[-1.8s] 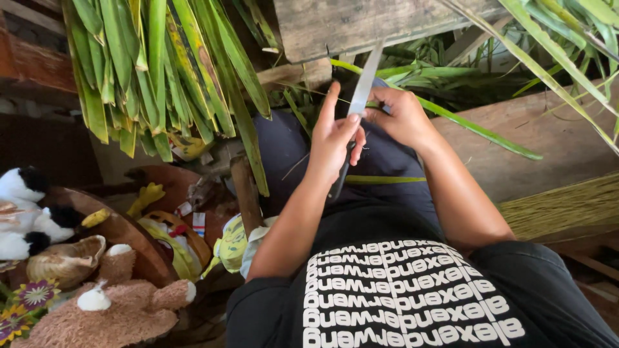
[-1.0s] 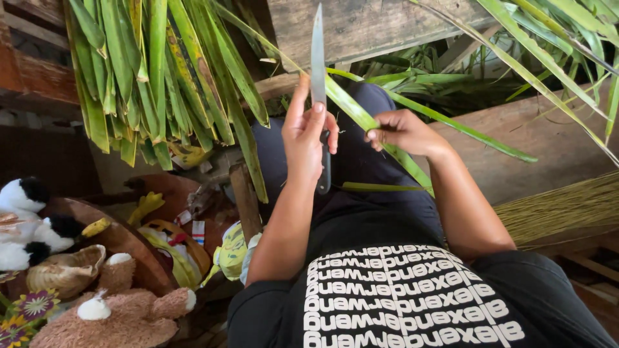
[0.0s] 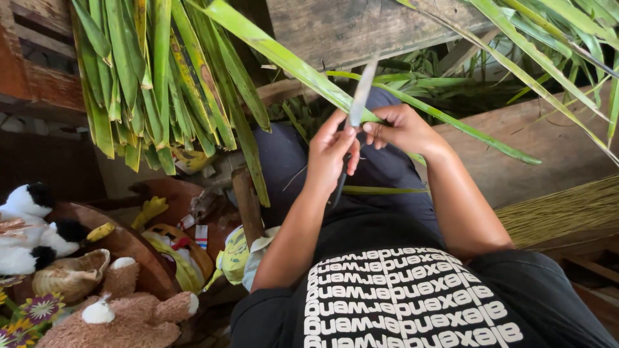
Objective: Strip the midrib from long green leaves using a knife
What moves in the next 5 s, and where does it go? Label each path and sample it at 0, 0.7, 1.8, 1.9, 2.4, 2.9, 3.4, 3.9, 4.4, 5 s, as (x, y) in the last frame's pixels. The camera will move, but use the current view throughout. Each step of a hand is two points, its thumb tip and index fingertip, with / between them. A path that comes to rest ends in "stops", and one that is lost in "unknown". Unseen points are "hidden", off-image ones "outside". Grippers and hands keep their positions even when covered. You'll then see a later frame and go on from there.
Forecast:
knife with black handle: (354, 122) (361, 131) (345, 118) (333, 115) (346, 119) (329, 108) (344, 111) (315, 102) (336, 107) (331, 104)
long green leaf with midrib: (324, 89) (340, 89) (333, 91) (328, 93) (335, 86) (330, 94) (339, 91) (323, 100) (331, 91) (328, 93)
left hand: (352, 130)/(348, 104) (361, 137)/(353, 105) (345, 125)/(340, 104) (335, 119)/(328, 101) (348, 120)/(340, 97) (331, 111)/(321, 91) (346, 118)/(337, 97) (317, 106)/(303, 88) (339, 114)/(329, 94) (331, 110)/(322, 91)
right hand: (364, 130)/(365, 137) (370, 117)/(371, 116) (360, 122)/(356, 121) (360, 124)/(357, 120) (362, 121)/(359, 114) (362, 127)/(358, 120) (363, 115)/(350, 104) (356, 124)/(347, 117) (350, 109)/(340, 101) (345, 102)/(338, 96)

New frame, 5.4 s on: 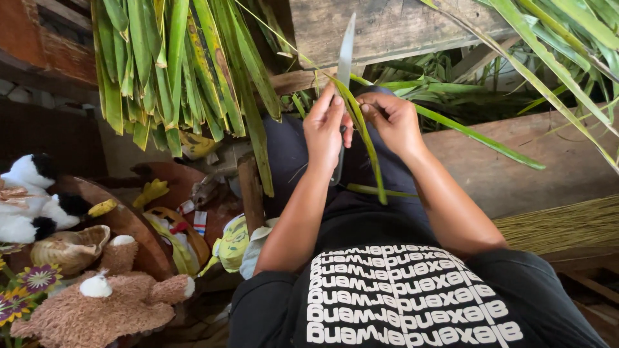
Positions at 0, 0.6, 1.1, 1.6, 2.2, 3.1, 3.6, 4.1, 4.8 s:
knife with black handle: (341, 95) (347, 99) (327, 91) (302, 92) (319, 84) (338, 99) (325, 94) (342, 103) (350, 113)
long green leaf with midrib: (340, 87) (347, 95) (332, 91) (349, 78) (348, 109) (354, 109) (348, 109) (353, 110) (354, 79)
left hand: (339, 100)/(331, 83) (346, 107)/(339, 88) (328, 95)/(320, 77) (307, 93)/(260, 77) (319, 97)/(309, 69) (341, 105)/(333, 79) (327, 101)/(328, 84) (342, 108)/(339, 87) (351, 121)/(355, 109)
right hand: (362, 104)/(356, 100) (358, 101)/(351, 96) (357, 107)/(349, 104) (369, 101)/(363, 96) (369, 136)/(366, 131) (373, 123)/(370, 122) (361, 147)/(361, 121) (368, 127)/(351, 115) (371, 113)/(363, 112)

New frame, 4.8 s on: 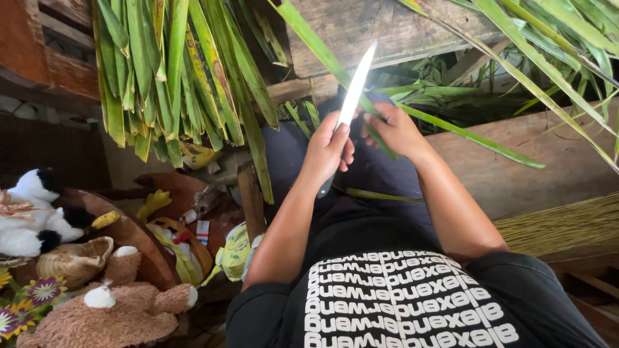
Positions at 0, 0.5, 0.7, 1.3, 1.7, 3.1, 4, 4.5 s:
knife with black handle: (345, 118) (354, 125) (357, 131) (362, 132) (363, 124) (362, 123) (347, 106) (338, 97)
long green leaf with midrib: (348, 85) (355, 82) (362, 87) (362, 93) (364, 97) (368, 97) (355, 99) (352, 104)
left hand: (346, 126)/(350, 114) (352, 134)/(357, 128) (357, 138)/(355, 105) (363, 135)/(362, 101) (364, 125)/(362, 100) (366, 121)/(361, 97) (351, 111)/(342, 91) (340, 100)/(332, 85)
right hand: (366, 118)/(359, 117) (372, 114)/(366, 113) (376, 115)/(369, 120) (377, 118)/(376, 123) (376, 118)/(383, 125) (374, 116)/(376, 121) (360, 125)/(355, 108) (364, 128)/(357, 113)

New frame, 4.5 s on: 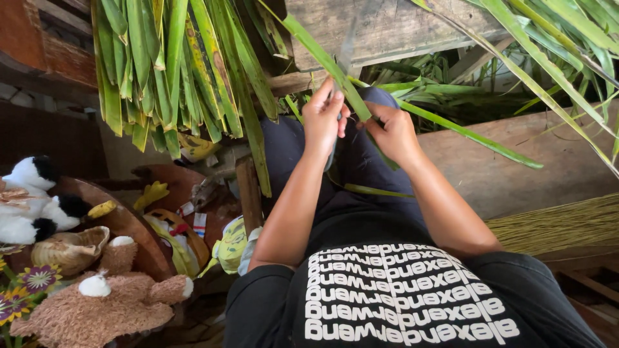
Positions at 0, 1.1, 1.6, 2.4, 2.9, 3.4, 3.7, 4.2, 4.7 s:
knife with black handle: (339, 89) (338, 89) (343, 88) (338, 88) (300, 69) (338, 96) (362, 100) (342, 91) (359, 95)
long green leaf with midrib: (353, 97) (347, 92) (349, 91) (346, 90) (361, 67) (448, 69) (444, 86) (417, 104) (409, 124)
left hand: (340, 92)/(333, 76) (340, 92)/(332, 74) (346, 96)/(338, 78) (341, 94)/(333, 77) (304, 74)/(288, 52) (339, 98)/(335, 83) (363, 101)/(363, 81) (342, 95)/(341, 82) (357, 103)/(358, 86)
right hand: (365, 121)/(358, 106) (360, 110)/(355, 108) (351, 104)/(342, 99) (350, 104)/(348, 100) (365, 92)/(364, 92) (450, 72)/(441, 71) (449, 88)/(442, 84) (380, 109)/(370, 117) (365, 103)/(362, 93)

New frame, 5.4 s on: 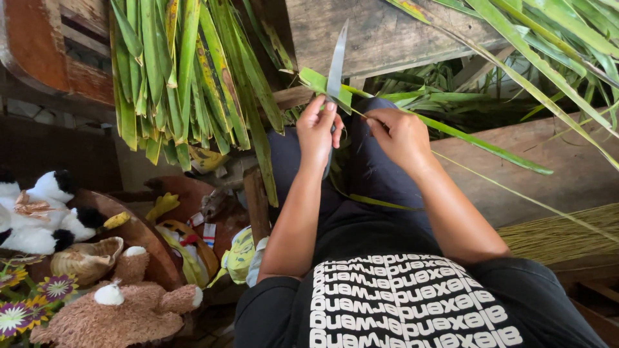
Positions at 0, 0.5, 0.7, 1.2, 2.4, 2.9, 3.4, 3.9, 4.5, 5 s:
knife with black handle: (332, 97) (334, 100) (306, 96) (353, 111) (334, 102) (336, 104) (333, 103) (323, 103) (317, 101) (329, 101)
long green leaf with midrib: (411, 141) (411, 146) (419, 150) (425, 149) (428, 161) (433, 159) (431, 161) (430, 155) (437, 146) (406, 136)
left hand: (333, 106)/(333, 95) (334, 109)/(333, 96) (309, 102)/(303, 89) (352, 117)/(351, 95) (335, 105)/(316, 83) (337, 106)/(311, 77) (335, 108)/(312, 81) (323, 108)/(316, 89) (317, 107)/(300, 86) (329, 109)/(322, 89)
right hand: (369, 123)/(365, 115) (365, 122)/(360, 118) (376, 122)/(371, 119) (377, 112)/(375, 108) (372, 116)/(368, 115) (371, 118)/(368, 115) (364, 118)/(362, 108) (368, 119)/(368, 111) (377, 114)/(375, 108) (378, 121)/(376, 119)

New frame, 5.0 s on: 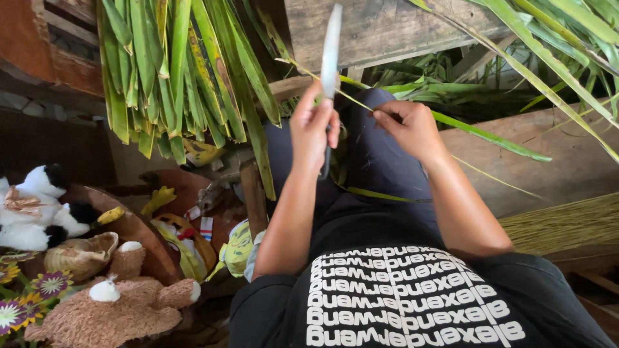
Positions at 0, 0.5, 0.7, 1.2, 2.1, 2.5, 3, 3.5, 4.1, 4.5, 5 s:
knife with black handle: (328, 93) (361, 112) (368, 122) (367, 120) (367, 118) (362, 117) (350, 107) (319, 97) (353, 108) (323, 96) (323, 97)
long green leaf with midrib: (406, 130) (419, 133) (424, 132) (419, 132) (417, 129) (416, 130) (420, 133) (427, 136) (421, 140) (432, 144) (434, 145)
left hand: (328, 101)/(321, 80) (362, 121)/(364, 114) (368, 126)/(367, 96) (368, 122)/(366, 85) (368, 119)/(365, 90) (364, 118)/(359, 87) (352, 111)/(345, 84) (320, 99)/(308, 75) (357, 112)/(347, 80) (324, 101)/(316, 79) (326, 102)/(318, 81)
right hand: (379, 114)/(376, 112) (379, 109)/(378, 105) (382, 105)/(379, 104) (383, 104)/(378, 102) (379, 104)/(375, 99) (375, 106)/(374, 102) (373, 106)/(372, 101) (375, 112)/(373, 107) (370, 106)/(368, 102) (378, 112)/(375, 110) (377, 114)/(373, 112)

